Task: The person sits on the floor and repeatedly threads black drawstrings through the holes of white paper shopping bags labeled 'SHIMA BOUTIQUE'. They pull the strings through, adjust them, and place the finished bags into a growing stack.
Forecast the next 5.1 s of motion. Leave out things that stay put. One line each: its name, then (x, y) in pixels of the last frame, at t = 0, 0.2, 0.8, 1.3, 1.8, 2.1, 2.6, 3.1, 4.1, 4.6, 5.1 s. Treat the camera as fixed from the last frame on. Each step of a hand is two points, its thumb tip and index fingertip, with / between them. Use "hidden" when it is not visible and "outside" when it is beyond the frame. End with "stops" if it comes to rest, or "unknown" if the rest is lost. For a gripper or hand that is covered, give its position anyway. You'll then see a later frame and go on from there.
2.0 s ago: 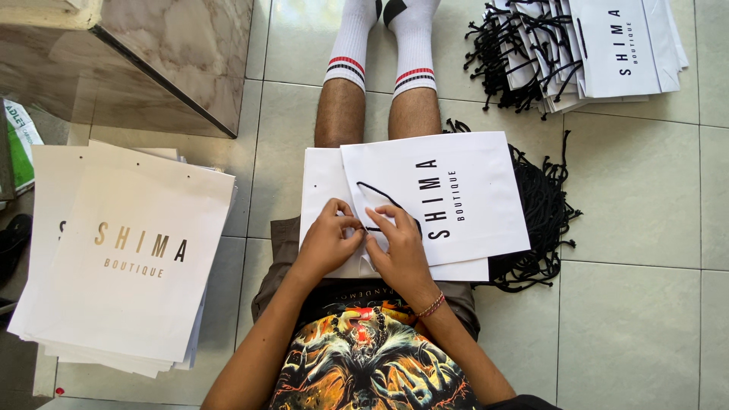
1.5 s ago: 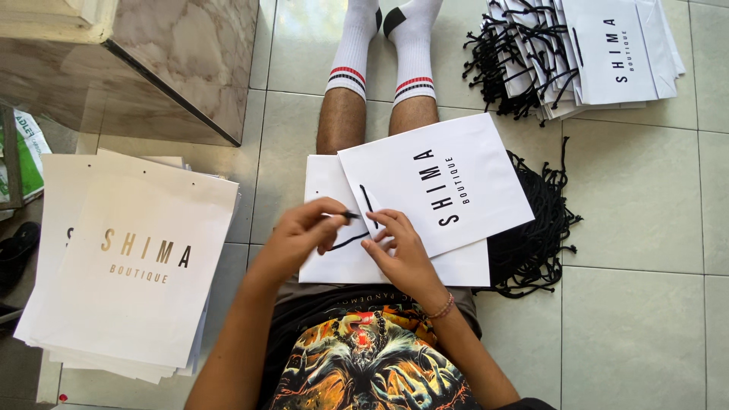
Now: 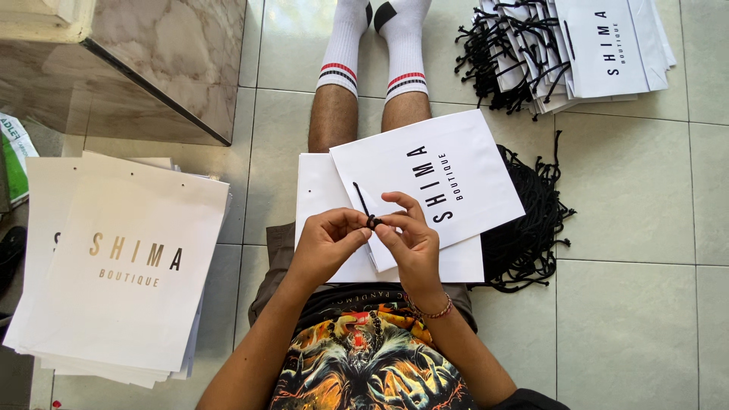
white SHIMA BOUTIQUE paper bag: (427, 188) (427, 188) (427, 188) (448, 163) (393, 224) (394, 225) (421, 220) (421, 220) (418, 220) (422, 220) (428, 221)
black drawstring cord: (369, 219) (370, 221) (362, 215) (348, 183) (302, 194) stops
black drawstring cord: hidden hidden hidden hidden hidden (515, 213) (417, 208) (395, 206) (415, 193) stops
left hand: (371, 232)/(371, 223) (380, 237)/(378, 231) (364, 228)/(359, 211) (349, 216)/(336, 188) (312, 213)/(305, 213) (311, 229)/(299, 201) (373, 217)/(378, 217) (370, 226)/(370, 219) (336, 207)/(320, 188) (345, 206)/(341, 195) (348, 208)/(349, 200)
right hand: (379, 226)/(373, 219) (388, 226)/(380, 225) (392, 212)/(390, 207) (544, 173)/(552, 159) (474, 224)/(476, 210) (505, 215)/(507, 204) (405, 218)/(387, 205) (376, 235)/(371, 211) (356, 199)/(357, 202) (348, 195)/(350, 194) (356, 209)/(349, 203)

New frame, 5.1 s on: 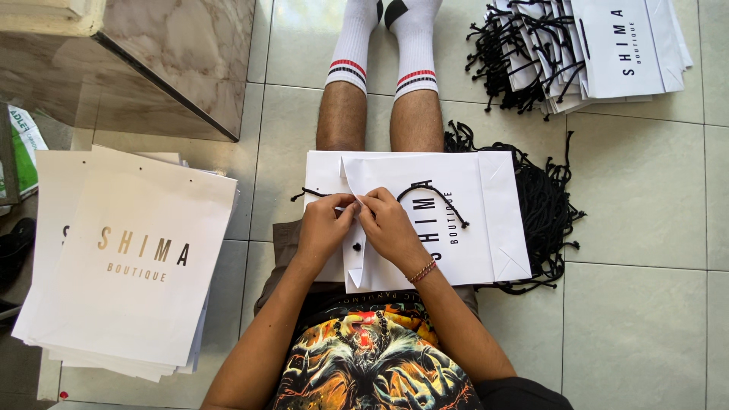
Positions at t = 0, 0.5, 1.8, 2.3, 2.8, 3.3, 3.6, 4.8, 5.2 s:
black drawstring cord: (424, 188) (421, 189) (370, 217) (372, 213) (376, 214) (373, 215) (357, 212) (388, 195) (387, 197)
left hand: (354, 206)/(355, 198) (351, 210)/(347, 212) (350, 202)/(354, 192) (364, 214)/(366, 217) (368, 219)/(371, 214) (368, 214)/(370, 211) (358, 217)/(356, 198) (371, 224)/(369, 214) (359, 229)/(355, 207)
right hand: (363, 207)/(355, 200) (364, 212)/(356, 201) (379, 208)/(370, 205) (372, 213)/(375, 216) (382, 209)/(378, 209) (381, 207)/(378, 210) (361, 222)/(359, 218) (377, 226)/(373, 221) (363, 231)/(361, 227)

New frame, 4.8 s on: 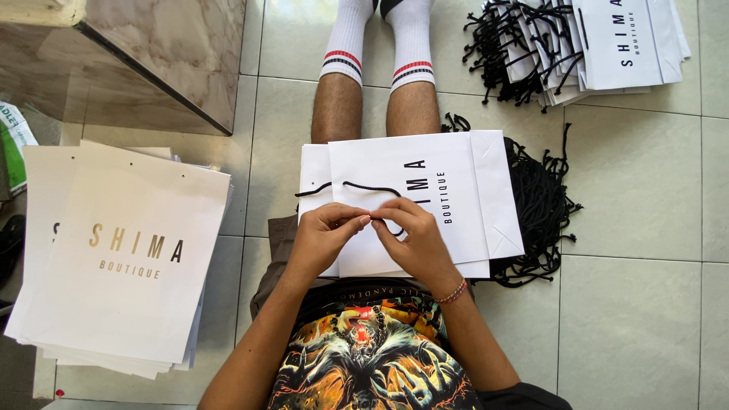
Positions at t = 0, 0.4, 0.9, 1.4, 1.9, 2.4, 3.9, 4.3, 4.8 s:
black drawstring cord: (385, 190) (385, 192) (389, 196) (393, 195) (393, 195) (395, 190) (362, 215) (368, 223) (365, 215)
left hand: (368, 219)/(366, 209) (356, 225)/(352, 202) (339, 234)/(338, 227) (342, 224)/(348, 224) (352, 232)/(348, 235) (349, 230)/(350, 228) (359, 225)/(362, 219) (373, 237)/(372, 229) (363, 224)/(364, 219)
right hand: (374, 222)/(370, 217) (360, 227)/(358, 223) (353, 230)/(356, 231) (348, 241)/(350, 236) (361, 237)/(354, 229) (365, 238)/(357, 216) (370, 225)/(364, 217) (382, 227)/(377, 226) (373, 219)/(367, 215)

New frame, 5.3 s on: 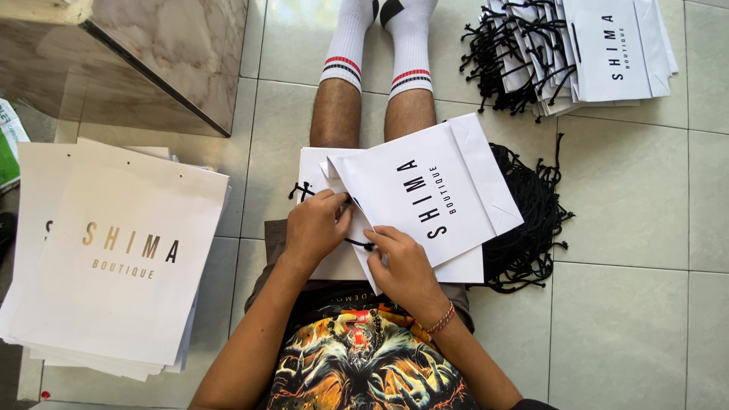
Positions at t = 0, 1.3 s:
white SHIMA BOUTIQUE paper bag: (425, 198) (415, 183)
black drawstring cord: (358, 233) (345, 222)
left hand: (351, 210)/(347, 198) (340, 215)/(346, 214)
right hand: (377, 250)/(362, 232) (358, 281)/(354, 282)

